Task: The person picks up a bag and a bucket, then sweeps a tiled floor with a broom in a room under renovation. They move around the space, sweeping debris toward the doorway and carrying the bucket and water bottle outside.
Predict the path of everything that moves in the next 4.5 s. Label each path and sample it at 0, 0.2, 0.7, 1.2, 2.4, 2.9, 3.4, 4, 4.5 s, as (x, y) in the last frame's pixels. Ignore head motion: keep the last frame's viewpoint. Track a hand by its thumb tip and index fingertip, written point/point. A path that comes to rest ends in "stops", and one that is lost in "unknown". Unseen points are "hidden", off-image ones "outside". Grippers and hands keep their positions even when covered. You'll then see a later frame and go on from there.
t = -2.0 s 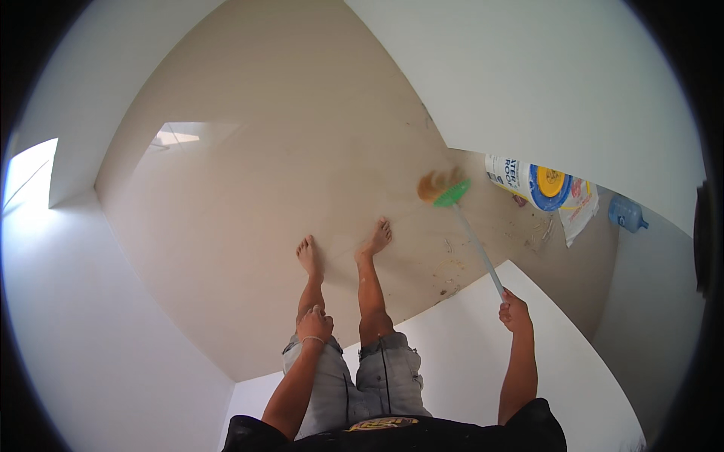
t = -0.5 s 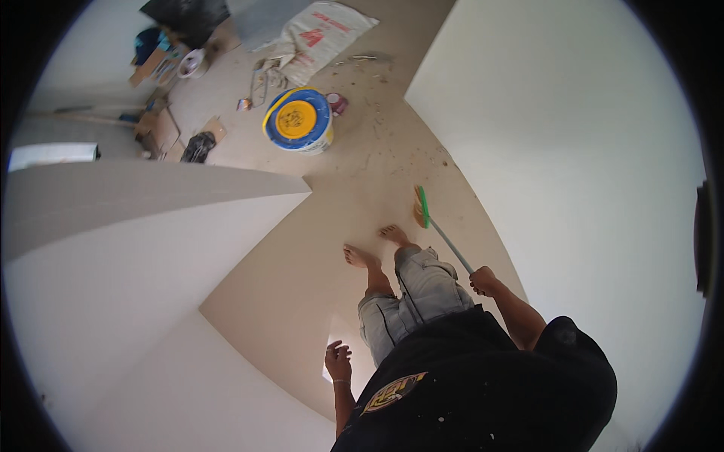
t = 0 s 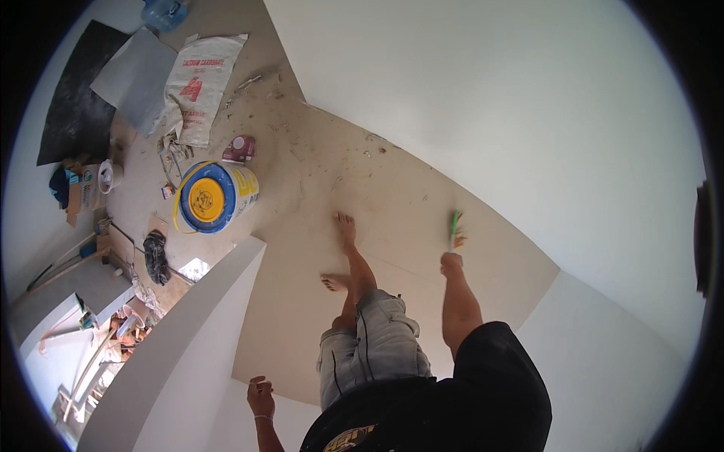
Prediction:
green-headed broom: (455, 229) (396, 188) (451, 197) (311, 125) (283, 170) (364, 205) (244, 122) (215, 128) (303, 243)
left hand: (268, 383)/(265, 378) (288, 358)/(284, 351) (275, 330)/(271, 324) (261, 332)/(257, 325) (227, 280)/(227, 274) (227, 291)/(226, 285) (225, 267)/(224, 262) (268, 305)/(266, 305) (367, 294)/(366, 297)
right hand: (439, 260)/(443, 259) (370, 220)/(372, 224) (463, 244)/(464, 249) (317, 171)/(323, 175) (311, 248)/(310, 253) (327, 231)/(333, 231) (279, 184)/(283, 185) (284, 165)/(288, 168) (326, 194)/(331, 186)

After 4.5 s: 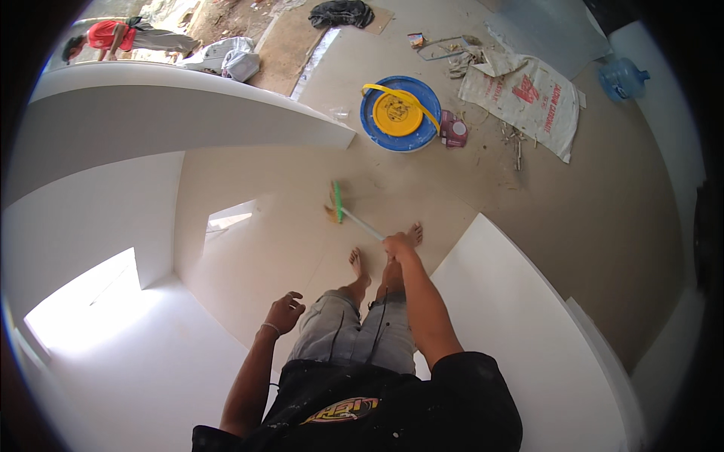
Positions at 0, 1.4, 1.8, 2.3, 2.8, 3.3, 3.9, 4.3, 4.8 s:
green-headed broom: (344, 210) (542, 162) (516, 212) (554, 191) (495, 104) (489, 56) (377, 55) (354, 72) (354, 72)
left hand: (302, 306)/(299, 298) (355, 170)/(355, 166) (328, 171)/(325, 169) (411, 156)/(404, 151) (390, 208)/(381, 211) (376, 186)/(369, 187) (344, 216)/(342, 215) (332, 250)/(331, 251) (335, 160)/(338, 160)
right hand: (388, 240)/(395, 242) (564, 225)/(561, 226) (521, 218)/(521, 217) (563, 192)/(560, 195) (556, 123)/(553, 125) (538, 94)/(543, 97) (348, 60)/(356, 55) (317, 114)/(320, 117) (557, 161)/(558, 166)

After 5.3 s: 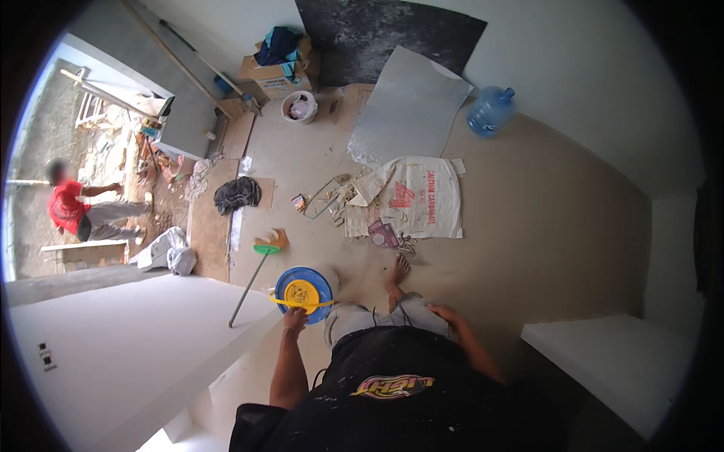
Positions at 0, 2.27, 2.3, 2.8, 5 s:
white bucket with blue and yellow lid: (305, 293) (305, 293) (305, 293) (305, 293) (230, 260)
large blue water bottle: (491, 112) (492, 113) (492, 112) (462, 97) (235, 127)
left hand: (304, 307)/(304, 308) (475, 242)/(469, 249) (473, 251)/(467, 257) (363, 301)/(359, 305) (230, 277)/(232, 274)
right hand: (427, 306)/(432, 307) (516, 115)/(516, 115) (517, 112)/(518, 113) (499, 90)/(502, 87) (256, 118)/(265, 112)

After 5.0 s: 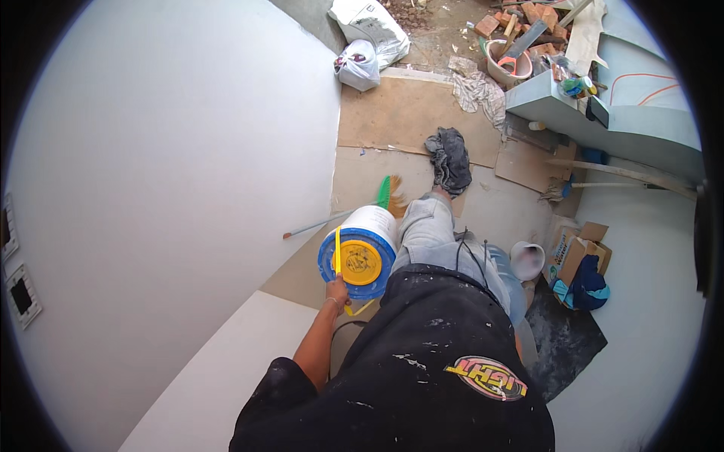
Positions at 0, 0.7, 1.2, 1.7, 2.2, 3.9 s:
white bucket with blue and yellow lid: (359, 253) (383, 185) (366, 93) outside outside hidden
large blue water bottle: (509, 288) (544, 227) (535, 173) (519, 120) (518, 72) outside
left hand: (339, 270)/(343, 283) (359, 177)/(368, 189) (380, 74)/(375, 90) outside unknown
right hand: (493, 338)/(497, 341) (536, 282)/(539, 287) (526, 223)/(529, 231) (510, 161)/(513, 174) (513, 77)/(517, 89) outside

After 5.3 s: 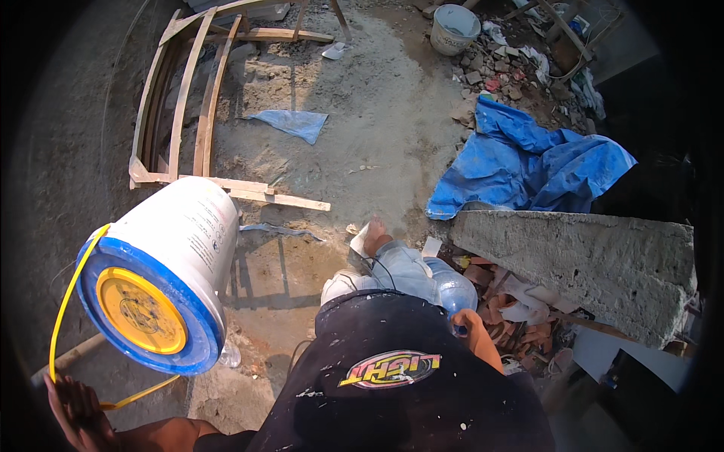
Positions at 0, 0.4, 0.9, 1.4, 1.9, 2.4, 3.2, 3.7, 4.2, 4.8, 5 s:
white bucket with blue and yellow lid: (162, 277) (270, 35) outside hidden hidden hidden (671, 131) (670, 154) (676, 184) (678, 203) (680, 208)
large blue water bottle: (452, 293) (439, 274) (451, 217) (509, 135) (566, 113) (604, 128) (650, 164) (660, 206) (668, 241) (669, 257) (668, 260)
right hand: (447, 327)/(450, 328) (430, 313)/(431, 316) (423, 237)/(424, 243) (493, 126)/(493, 134) (554, 87)/(552, 92) (596, 93)/(594, 95) (649, 146)/(648, 148) (664, 195)/(663, 197) (672, 238)/(669, 240) (672, 258)/(670, 260) (671, 258)/(670, 260)

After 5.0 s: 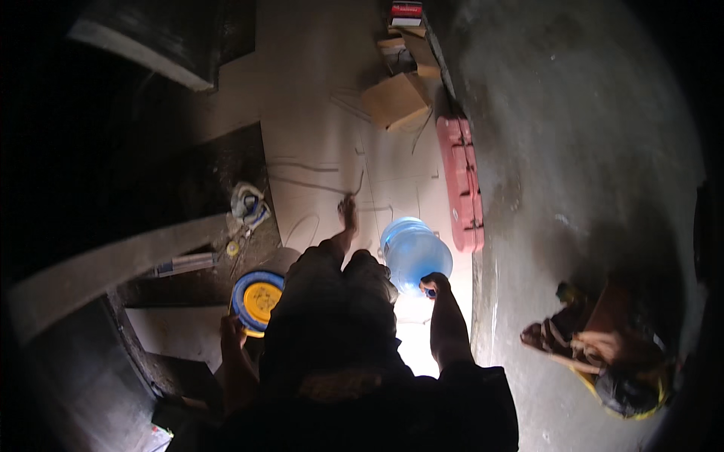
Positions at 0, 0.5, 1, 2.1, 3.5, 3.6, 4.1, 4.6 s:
white bucket with blue and yellow lid: (264, 296) (232, 222) (214, 192) (226, 76) outside stops
large blue water bottle: (415, 255) (400, 194) (396, 180) (402, 182) stops
left hand: (235, 313)/(232, 316) (185, 243)/(181, 253) (161, 218)/(161, 226) (196, 81)/(199, 78) outside outside outside (317, 7)/(318, 10)
right hand: (422, 291)/(426, 291) (399, 226)/(403, 225) (393, 205)/(395, 207) (396, 20)/(406, 21) outside outside (175, 5)/(174, 7) (202, 46)/(202, 49)

